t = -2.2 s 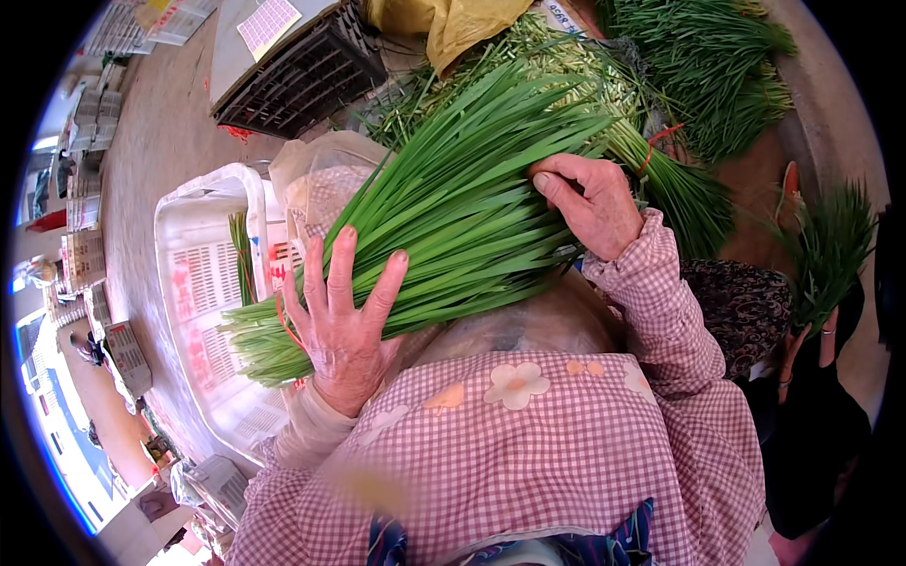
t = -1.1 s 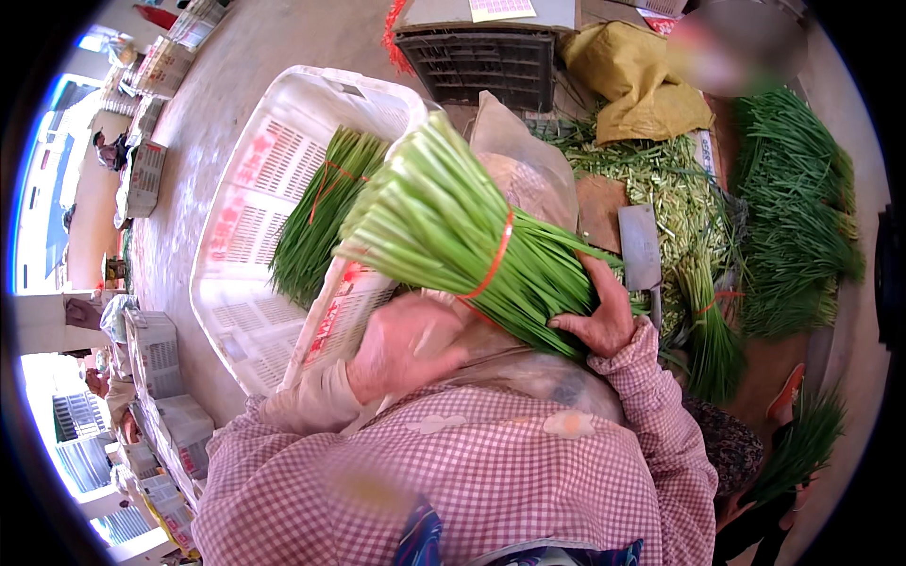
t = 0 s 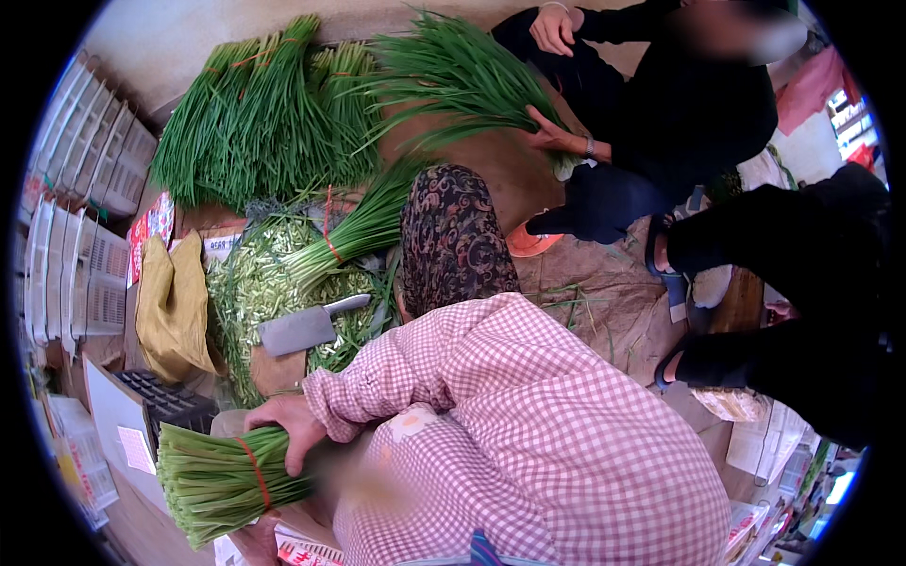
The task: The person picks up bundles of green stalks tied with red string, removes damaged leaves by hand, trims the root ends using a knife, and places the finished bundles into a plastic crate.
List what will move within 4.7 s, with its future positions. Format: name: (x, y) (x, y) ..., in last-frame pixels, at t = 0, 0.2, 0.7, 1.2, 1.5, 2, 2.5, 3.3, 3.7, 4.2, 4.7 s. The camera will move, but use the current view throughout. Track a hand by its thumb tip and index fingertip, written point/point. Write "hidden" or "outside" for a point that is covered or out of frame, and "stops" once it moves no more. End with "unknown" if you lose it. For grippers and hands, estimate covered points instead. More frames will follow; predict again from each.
bundle of green stalks tied with red string: (248, 477) (232, 439) (219, 391) (193, 405) (242, 398) (232, 396) (227, 399) (202, 390) (213, 384) (240, 368) (233, 361)
left hand: (253, 508)/(218, 488) (239, 509)/(214, 507) (201, 538)/(183, 535) (179, 441)/(184, 384) (227, 424)/(209, 383) (231, 419)/(217, 373) (231, 413)/(210, 373) (232, 378)/(203, 381) (241, 370)/(213, 375) (259, 369)/(227, 373) (259, 368)/(223, 381)
right hand: (302, 479)/(250, 443) (286, 453)/(243, 411) (261, 419)/(223, 366) (235, 435)/(202, 379) (339, 414)/(291, 364) (232, 360)/(228, 357) (223, 365)/(219, 355) (208, 406)/(196, 392) (206, 385)/(205, 384) (206, 174)/(211, 168) (234, 373)/(238, 382)

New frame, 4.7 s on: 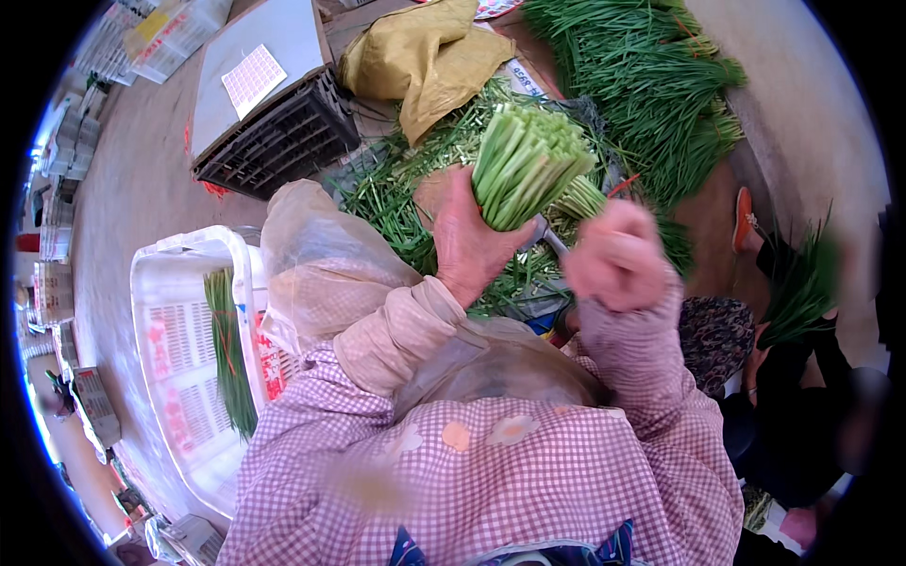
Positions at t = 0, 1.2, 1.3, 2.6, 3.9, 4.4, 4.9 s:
bundle of green stalks tied with red string: (521, 181) (564, 234) (569, 234) (405, 155) (161, 257) (117, 432) (142, 441)
single long green leaf: hidden (656, 89) (739, 58) hidden hidden hidden hidden
left hand: (530, 218)/(482, 172) (552, 275)/(534, 216) (553, 276)/(535, 215) (375, 160)/(377, 109) (110, 274)/(110, 226) (81, 452)/(75, 445) (119, 434)/(108, 452)
right hand: (610, 240)/(601, 249) (736, 109)/(731, 78) (775, 108)/(774, 85) (490, 276)/(517, 206) (507, 268)/(497, 214) (453, 144)/(441, 128) (214, 213)/(193, 210)

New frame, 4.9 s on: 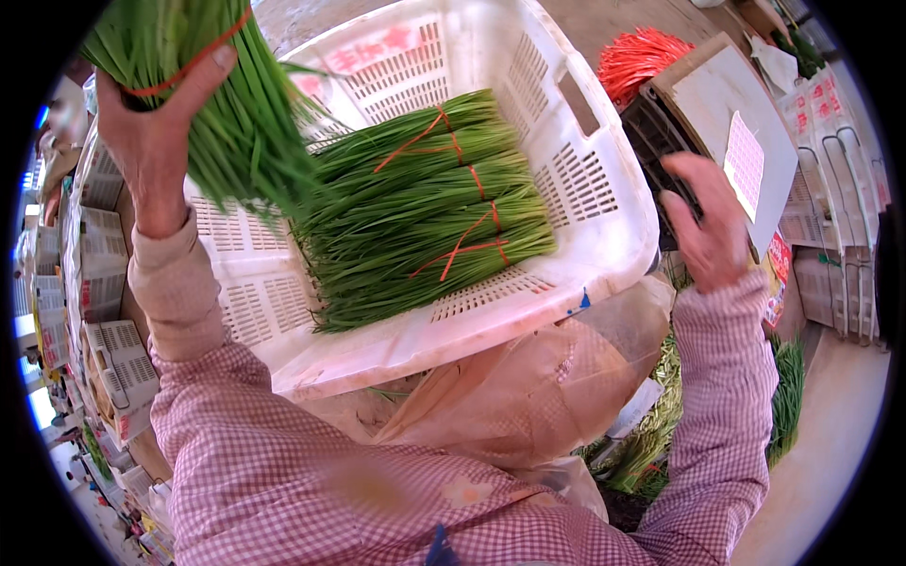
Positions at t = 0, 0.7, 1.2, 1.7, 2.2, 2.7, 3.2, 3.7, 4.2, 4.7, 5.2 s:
bundle of green stalks tied with red string: (219, 92) (373, 131) (370, 155) (367, 154) (433, 185) stops
bundle of green stalks tied with red string: (623, 500) (623, 500) (623, 500) (623, 500) (623, 500) (614, 478) (728, 555) (704, 426) (737, 422) (613, 347) (601, 336)
steel cleaver: (637, 406) (637, 406) (637, 406) (637, 406) (637, 406) (637, 406) (637, 406) (637, 406) (637, 406) (612, 395) (650, 418)
left hand: (208, 45)/(155, 28) (266, 144)/(277, 135) (278, 173)/(289, 175) (301, 167)/(301, 179) (651, 103)/(644, 81) (658, 429)/(677, 423) (730, 530)/(781, 496) (774, 401)/(766, 386) (735, 448)/(750, 414) (603, 355)/(629, 341) (597, 346)/(618, 325)
right hand: (670, 200)/(674, 164) (650, 180)/(652, 171) (683, 377)/(681, 369) (706, 499)/(713, 492) (613, 524)/(618, 522) (621, 439)/(639, 436) (729, 531)/(753, 534) (742, 506)/(765, 507) (664, 409)/(695, 386) (584, 431)/(598, 425) (615, 434)/(614, 431)

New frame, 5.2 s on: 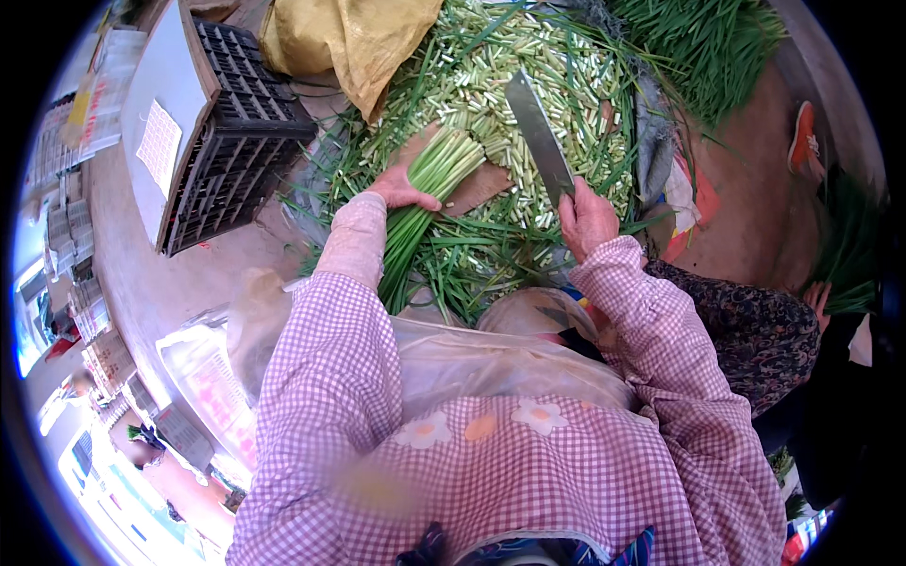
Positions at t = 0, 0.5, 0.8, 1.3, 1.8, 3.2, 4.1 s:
bundle of green stalks tied with red string: (418, 205) (384, 217) (384, 215) (383, 227) (385, 233) (391, 216) (344, 301)
steel cleaver: (539, 134) (468, 154) (474, 152) (473, 158) (477, 165) (511, 151) (536, 213)
left hand: (433, 206)/(427, 157) (469, 190)/(440, 127) (468, 185)/(437, 146) (472, 180)/(442, 163) (470, 183)/(440, 164) (453, 211)/(416, 166) (185, 294)/(256, 134)
right hand: (554, 198)/(556, 192) (519, 212)/(526, 210) (520, 205)/(531, 201) (525, 215)/(536, 213) (532, 221)/(535, 216) (541, 191)/(554, 188) (457, 361)/(404, 260)

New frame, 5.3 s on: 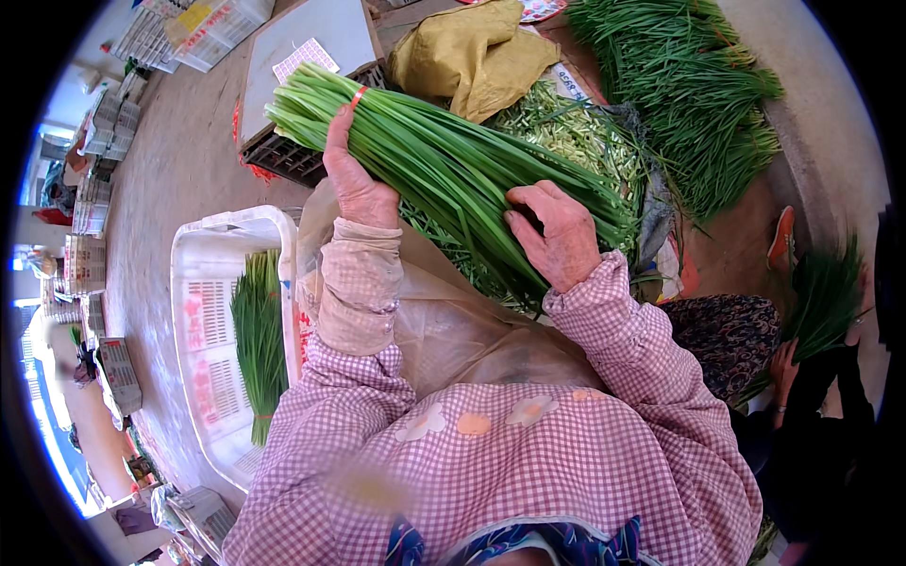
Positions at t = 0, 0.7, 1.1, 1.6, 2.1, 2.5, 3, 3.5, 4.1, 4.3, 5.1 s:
bundle of green stalks tied with red string: (446, 170) (493, 183) (540, 186) (539, 140) (548, 143) (528, 127) (157, 406) (259, 365) (268, 334) (264, 346) (264, 346)
left hand: (339, 110)/(363, 91) (515, 174)/(499, 126) (556, 205)/(492, 108) (537, 188)/(473, 124) (531, 190)/(475, 124) (415, 129)/(347, 97) (238, 383)/(237, 377) (309, 408)/(311, 410) (296, 375)/(290, 376) (264, 356)/(257, 358) (454, 180)/(462, 151)
right hand: (514, 213)/(516, 199) (497, 258)/(506, 178) (532, 260)/(521, 198) (534, 142)/(538, 105) (659, 82)/(653, 67) (586, 241)/(569, 188) (473, 222)/(472, 208) (532, 266)/(526, 255) (547, 269)/(544, 247) (687, 222)/(684, 202) (720, 137)/(730, 144)

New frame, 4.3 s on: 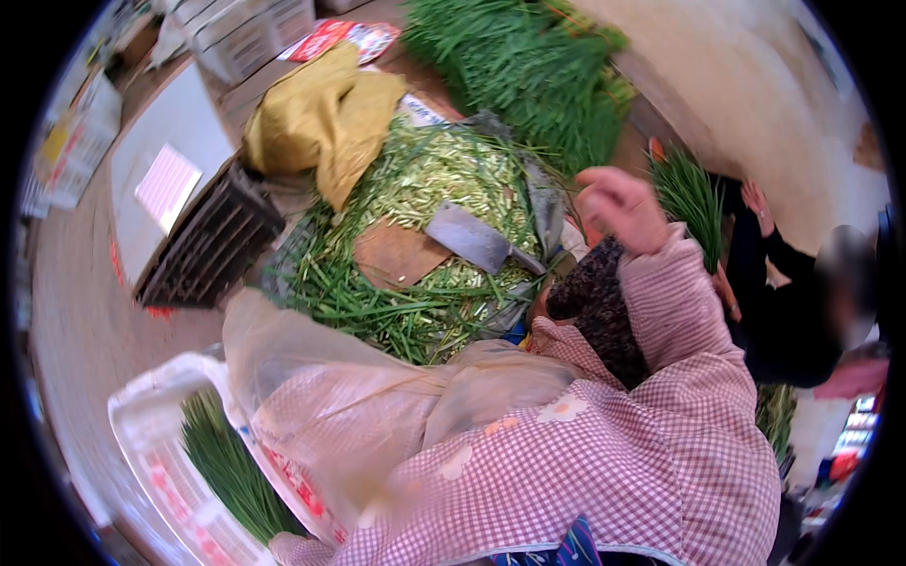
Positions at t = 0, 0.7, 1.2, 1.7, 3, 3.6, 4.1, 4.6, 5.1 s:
bundle of green stalks tied with red string: (552, 82) (552, 82) (563, 77) (614, 104) (308, 330) (318, 329) (338, 305) (326, 343) (338, 335)
left hand: (245, 486)/(240, 490) (359, 253)/(356, 220) (416, 270)/(408, 246) (458, 192)/(457, 165) (325, 371)/(276, 331) (331, 359)/(297, 329) (329, 346)/(307, 324) (311, 376)/(291, 351) (350, 381)/(256, 329)
right hand: (593, 204)/(583, 186) (586, 104)/(596, 106) (579, 73)/(604, 78) (634, 81)/(619, 64) (367, 324)/(351, 301) (403, 206)/(396, 213) (463, 162)/(463, 173) (412, 396)/(392, 358) (421, 412)/(388, 393)

